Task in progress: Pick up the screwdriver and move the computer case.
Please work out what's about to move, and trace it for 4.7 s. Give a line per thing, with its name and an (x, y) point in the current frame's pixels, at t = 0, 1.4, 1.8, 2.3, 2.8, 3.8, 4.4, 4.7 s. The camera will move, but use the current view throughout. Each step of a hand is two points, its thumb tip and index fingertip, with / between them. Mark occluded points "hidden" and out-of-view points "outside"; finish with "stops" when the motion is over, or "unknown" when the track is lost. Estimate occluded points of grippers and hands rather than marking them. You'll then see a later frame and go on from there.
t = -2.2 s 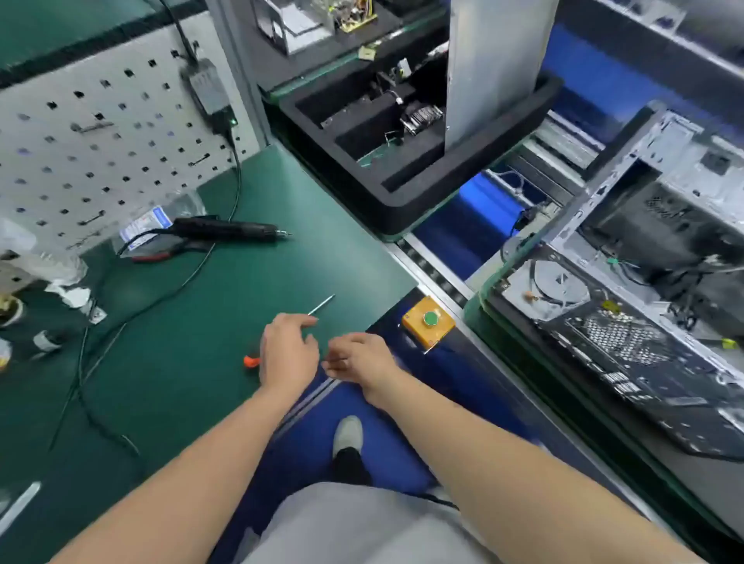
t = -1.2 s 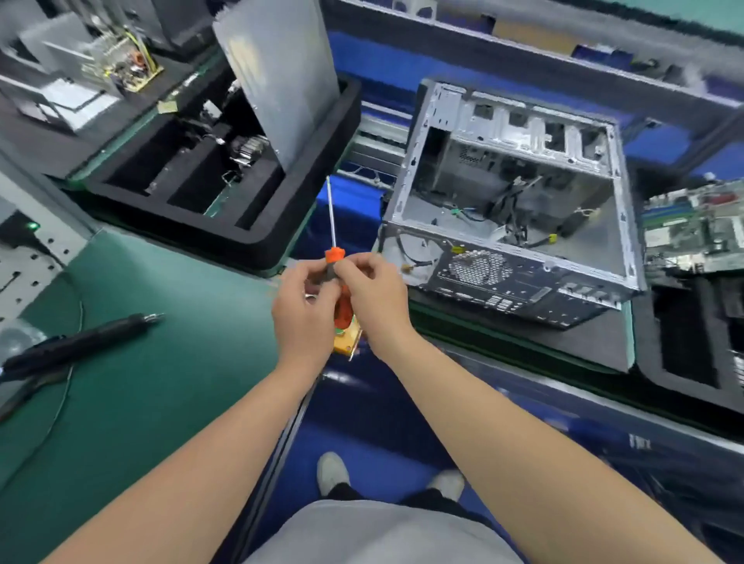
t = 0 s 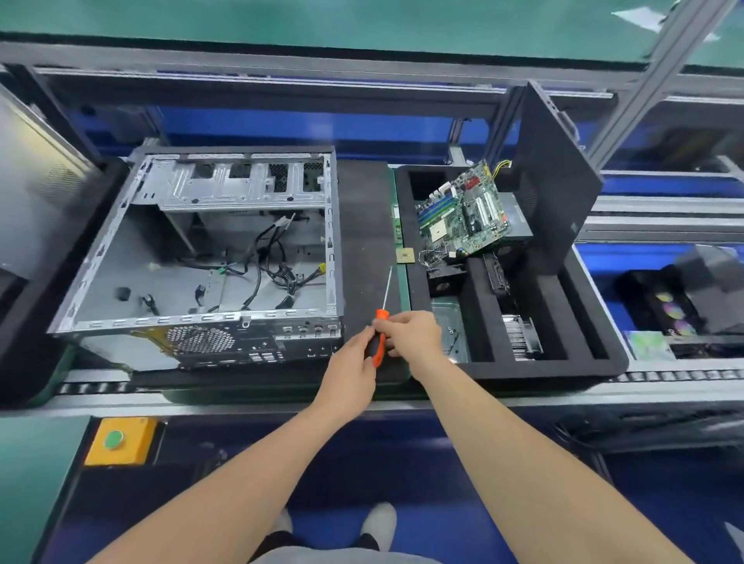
orange and black screwdriver: (382, 316) hidden (377, 293) stops
open metal computer case: (219, 256) (234, 247) (215, 221) (215, 144) (233, 111) (281, 131) (240, 135) (230, 140)
left hand: (364, 358)/(375, 323) (202, 298)/(206, 288) (137, 148)/(149, 160) (95, 15)/outside outside (283, 38)/outside (126, 61)/(152, 3) (163, 65)/(154, 19)
right hand: (374, 321)/(380, 325) (197, 309)/(217, 295) (134, 188)/(188, 184) (145, 40)/(189, 59) outside outside/(340, 11) (220, 26)/(235, 65) (177, 5)/(224, 79)

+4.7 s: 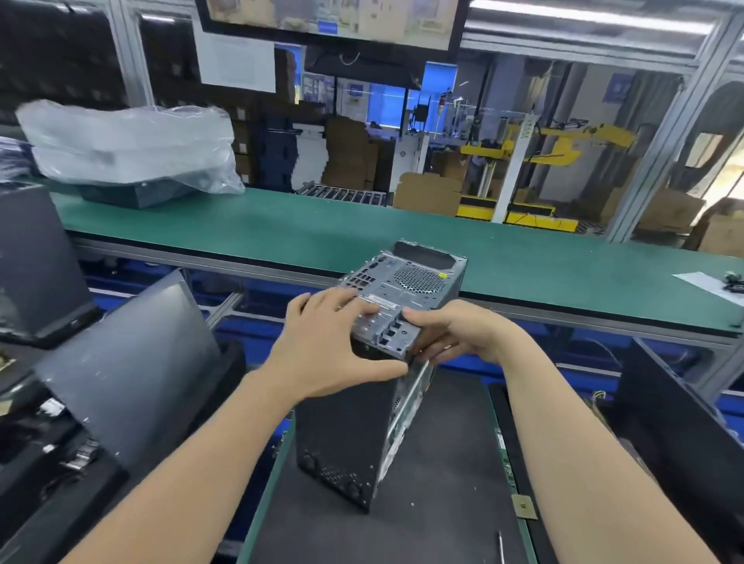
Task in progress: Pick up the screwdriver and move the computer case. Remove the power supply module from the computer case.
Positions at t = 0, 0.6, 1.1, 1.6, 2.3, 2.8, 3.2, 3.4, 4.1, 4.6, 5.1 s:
open metal computer case: (374, 372) (380, 360) (385, 346) (415, 326) (401, 320) stops
green motherboard: (566, 469) (566, 469) (566, 469) (566, 469) (571, 445) (594, 452) (591, 430) (569, 420) (544, 433) (544, 438) (542, 440)
left hand: (399, 365)/(379, 312) (334, 383)/(289, 318) (317, 360)/(306, 328) (346, 324)/(335, 299) (512, 425)/(520, 422) (609, 457)/(598, 445) (614, 438)/(597, 423) (576, 431)/(564, 420) (536, 439)/(524, 425) (536, 427)/(528, 420) (526, 424)/(517, 417)
right hand: (402, 307)/(410, 349) (452, 351)/(482, 323) (467, 365)/(468, 363) (482, 356)/(486, 355) (596, 425)/(596, 418) (618, 464)/(625, 466) (610, 453)/(611, 456) (577, 442)/(579, 441) (556, 444)/(554, 451) (573, 551)/(565, 526) (569, 559)/(561, 530)

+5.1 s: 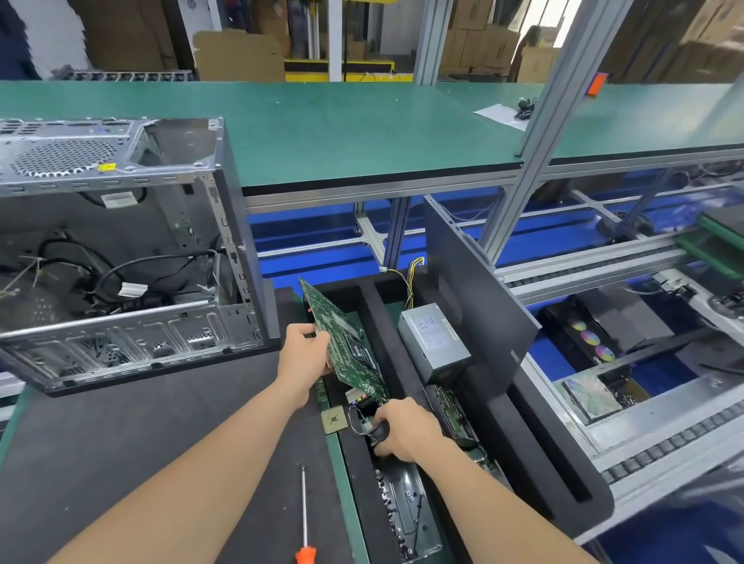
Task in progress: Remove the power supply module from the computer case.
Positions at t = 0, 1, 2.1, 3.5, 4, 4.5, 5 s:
gray power supply with cables: (434, 343) (431, 331) (373, 274) outside outside outside outside
left hand: (322, 334)/(315, 328) (423, 346)/(429, 330) (332, 268)/(365, 278) (42, 514)/(88, 515) (39, 527)/(38, 529) (65, 558)/(64, 520) (34, 529)/(90, 518)
right hand: (378, 452)/(375, 422) (416, 360)/(451, 334) (381, 252)/(430, 223) (137, 551)/(160, 538) (173, 465)/(162, 463) (132, 526)/(163, 505) (142, 514)/(166, 524)

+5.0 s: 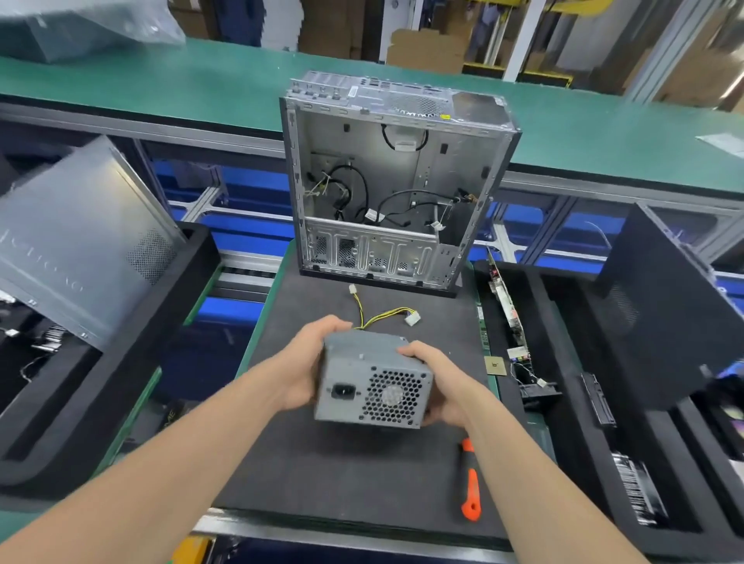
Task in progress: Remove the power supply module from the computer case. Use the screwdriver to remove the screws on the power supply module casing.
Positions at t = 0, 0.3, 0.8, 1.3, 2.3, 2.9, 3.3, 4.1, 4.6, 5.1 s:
orange and black screwdriver: (468, 451) (468, 451) (468, 451) (468, 451) (468, 451) (468, 451) (480, 444) (408, 275) (373, 269) (373, 270)
gray power supply with cables: (374, 379) (386, 359) (365, 369) (389, 352) (393, 368) stops
left hand: (353, 330)/(366, 343) (354, 326)/(363, 335) (363, 312)/(344, 348) (340, 333)/(326, 345) (336, 330)/(352, 324) (455, 407)/(479, 409) (460, 432)/(481, 426) (360, 311)/(369, 310) (363, 322)/(360, 322) (357, 326)/(361, 321)
right hand: (395, 355)/(391, 374) (415, 335)/(408, 375) (373, 375)/(385, 330) (408, 342)/(417, 339) (420, 361)/(422, 377) (481, 419)/(490, 424) (474, 440)/(481, 445) (410, 264)/(423, 254) (373, 257)/(390, 250) (373, 254)/(389, 245)

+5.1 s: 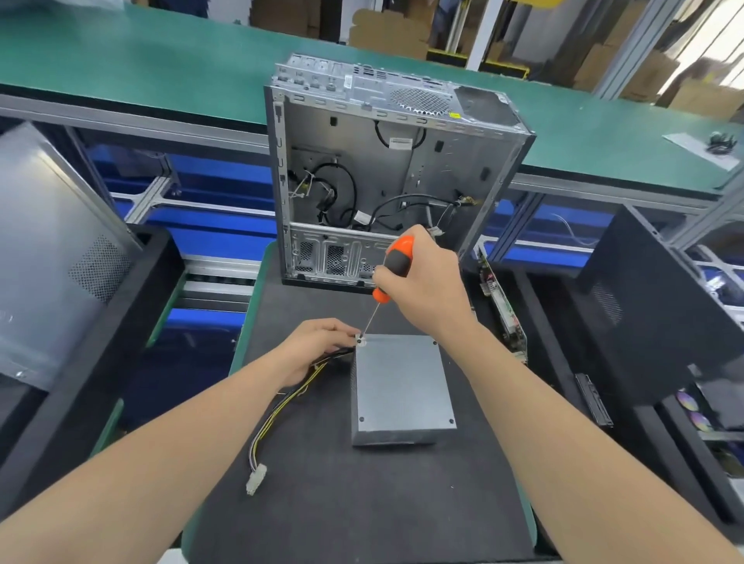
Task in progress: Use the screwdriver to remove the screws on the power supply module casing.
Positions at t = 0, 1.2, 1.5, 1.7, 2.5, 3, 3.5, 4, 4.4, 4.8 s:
orange and black screwdriver: (382, 290) (383, 295) (381, 293) (377, 295) stops
left hand: (356, 345)/(361, 339) (363, 340)/(374, 334) (366, 338)/(374, 332) (371, 324)/(383, 327) (359, 325)/(373, 335) (360, 325)/(374, 335) (364, 324)/(381, 332) (360, 327)/(375, 334) stops
right hand: (381, 271)/(399, 260) (382, 265)/(401, 259) (376, 275)/(395, 274) (371, 276)/(386, 270) (369, 255)/(385, 252) (368, 272)/(380, 272) (376, 251)/(388, 254) (356, 268)/(363, 263) (371, 263)/(376, 259) (358, 245)/(380, 244)

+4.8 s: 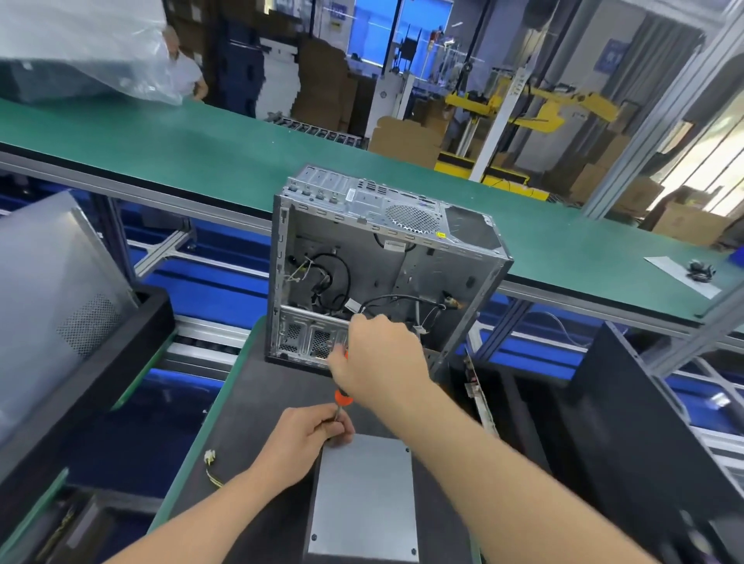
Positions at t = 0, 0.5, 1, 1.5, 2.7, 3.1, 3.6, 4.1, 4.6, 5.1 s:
left hand: (332, 426)/(343, 438) (327, 424)/(345, 436) (329, 424)/(346, 434) (329, 424)/(347, 435) (328, 426)/(345, 436) (330, 423)/(347, 430) (331, 425)/(345, 432) (329, 426)/(344, 436) (311, 424)/(338, 418) (333, 417)/(348, 417)
right hand: (336, 343)/(357, 346) (340, 377)/(348, 368) (336, 362)/(344, 363) (343, 342)/(357, 350) (341, 343)/(364, 348) (337, 375)/(350, 369) (337, 345)/(358, 349) (332, 346)/(362, 351) (347, 377)/(354, 370) (347, 402)/(337, 380)

